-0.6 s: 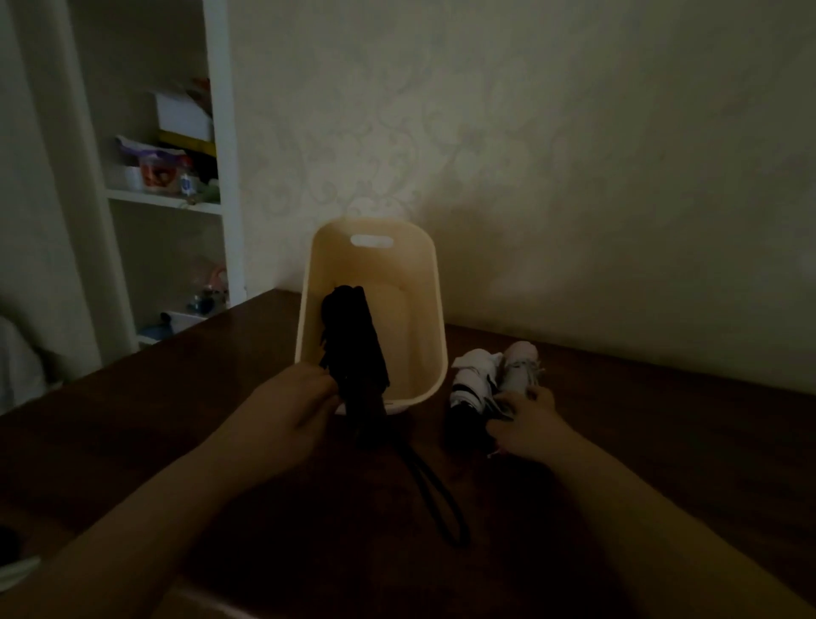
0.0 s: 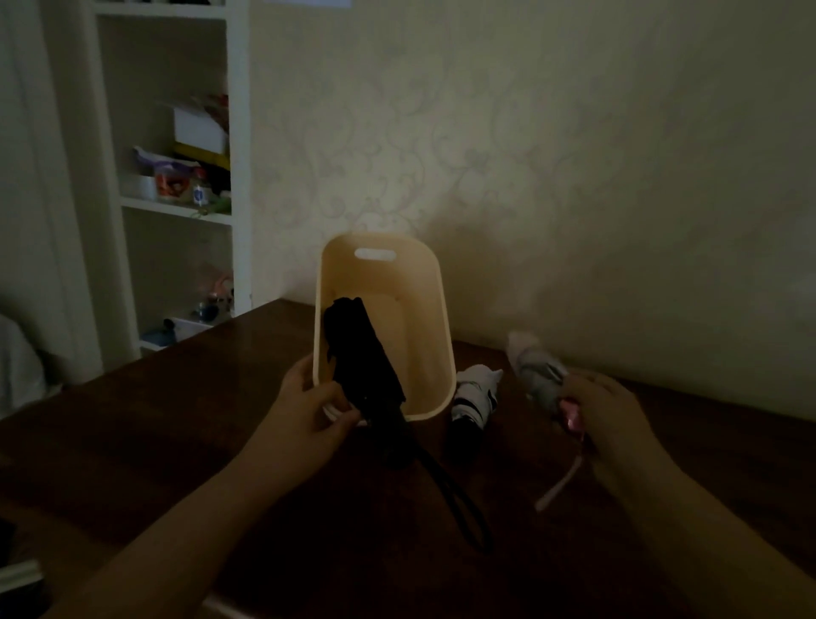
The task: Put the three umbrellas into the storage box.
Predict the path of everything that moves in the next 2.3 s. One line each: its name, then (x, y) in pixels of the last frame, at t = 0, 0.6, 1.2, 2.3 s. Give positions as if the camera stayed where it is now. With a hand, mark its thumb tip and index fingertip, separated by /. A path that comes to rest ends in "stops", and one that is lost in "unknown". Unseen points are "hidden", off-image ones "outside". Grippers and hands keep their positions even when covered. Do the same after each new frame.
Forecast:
grey-pink folded umbrella with pink handle: (544, 379) (403, 357) (405, 374) (405, 374)
white folded umbrella with black trim: (472, 407) (472, 407) (468, 391) (392, 326)
left hand: (359, 413)/(354, 417) (348, 419)/(343, 426) (339, 407)/(335, 415) (338, 413)/(338, 417)
right hand: (553, 388)/(547, 374) (399, 371)/(392, 367) (436, 420)/(441, 400) (367, 340)/(362, 330)

